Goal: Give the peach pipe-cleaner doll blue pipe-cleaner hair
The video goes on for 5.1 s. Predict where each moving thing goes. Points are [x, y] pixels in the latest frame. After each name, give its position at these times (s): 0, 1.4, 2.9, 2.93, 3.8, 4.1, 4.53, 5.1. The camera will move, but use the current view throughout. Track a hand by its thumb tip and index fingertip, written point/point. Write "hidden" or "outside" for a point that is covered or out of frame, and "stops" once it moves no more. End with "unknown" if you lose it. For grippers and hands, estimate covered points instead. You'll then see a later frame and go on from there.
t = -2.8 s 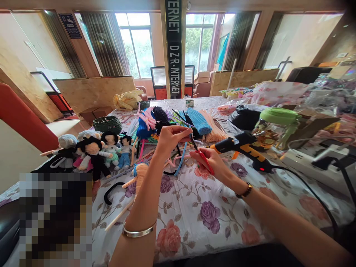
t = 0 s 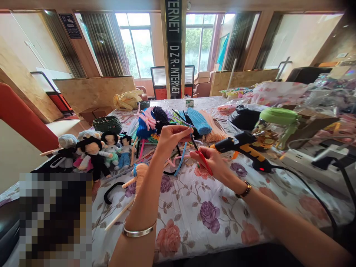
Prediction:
single blue pipe cleaner: [184, 151] [184, 152] [182, 158] stops
right hand: [190, 155]/[203, 161] [190, 156]/[201, 161] [195, 146]/[197, 164] stops

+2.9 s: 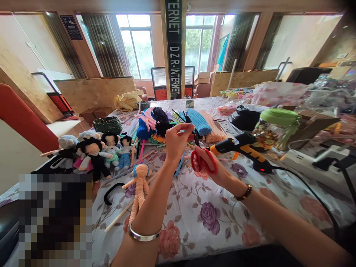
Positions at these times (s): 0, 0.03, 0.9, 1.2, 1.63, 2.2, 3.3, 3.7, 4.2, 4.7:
red-handled scissors: [201, 153] [201, 153] [201, 153] [201, 153] [202, 153] [200, 153] [192, 158] stops
left hand: [195, 125]/[193, 127] [195, 125]/[193, 126] [195, 126]/[193, 126] [195, 126]/[193, 126] [195, 126]/[193, 126] [192, 128]/[191, 128] [190, 133]/[189, 134] [189, 134]/[189, 135] stops
right hand: [195, 146]/[197, 165] [195, 147]/[197, 165] [195, 147]/[198, 164] [194, 146]/[198, 163] [195, 147]/[200, 164] [194, 147]/[197, 162] [192, 160]/[189, 165] [191, 164]/[189, 165] [189, 163]/[187, 163] [189, 162]/[187, 162]

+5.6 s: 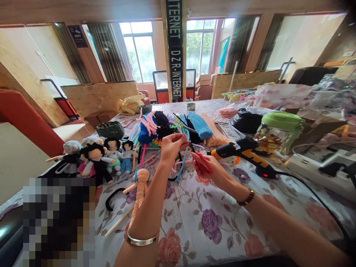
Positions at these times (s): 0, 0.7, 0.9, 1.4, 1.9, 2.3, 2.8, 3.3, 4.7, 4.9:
right hand: [192, 154]/[196, 166] [191, 154]/[196, 167] [191, 155]/[197, 168] [189, 158]/[198, 169] [193, 153]/[199, 164] [192, 157]/[199, 166] [191, 159]/[201, 168] [189, 162]/[200, 169] stops

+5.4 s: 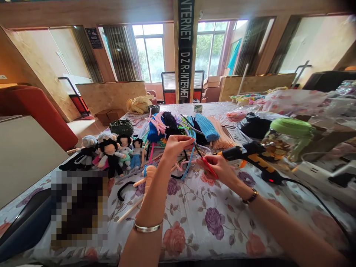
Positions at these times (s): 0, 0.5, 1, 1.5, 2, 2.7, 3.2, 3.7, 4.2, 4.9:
red-handled scissors: [204, 160] [205, 163] [206, 164] [206, 163] [205, 163] [205, 163] [204, 162] [209, 159] [205, 169] [206, 176]
left hand: [200, 139]/[196, 140] [201, 140]/[196, 140] [202, 139]/[196, 139] [202, 139]/[196, 138] [201, 139]/[196, 138] [201, 139]/[196, 139] [200, 139]/[196, 139] [198, 138]/[193, 138] [192, 134]/[188, 136] [202, 145]/[200, 145]
right hand: [198, 162]/[205, 169] [198, 162]/[206, 168] [198, 160]/[205, 168] [198, 159]/[205, 167] [197, 159]/[204, 166] [197, 159]/[203, 166] [197, 159]/[203, 167] [202, 152]/[206, 162] [206, 173]/[211, 176] [204, 151]/[204, 156]

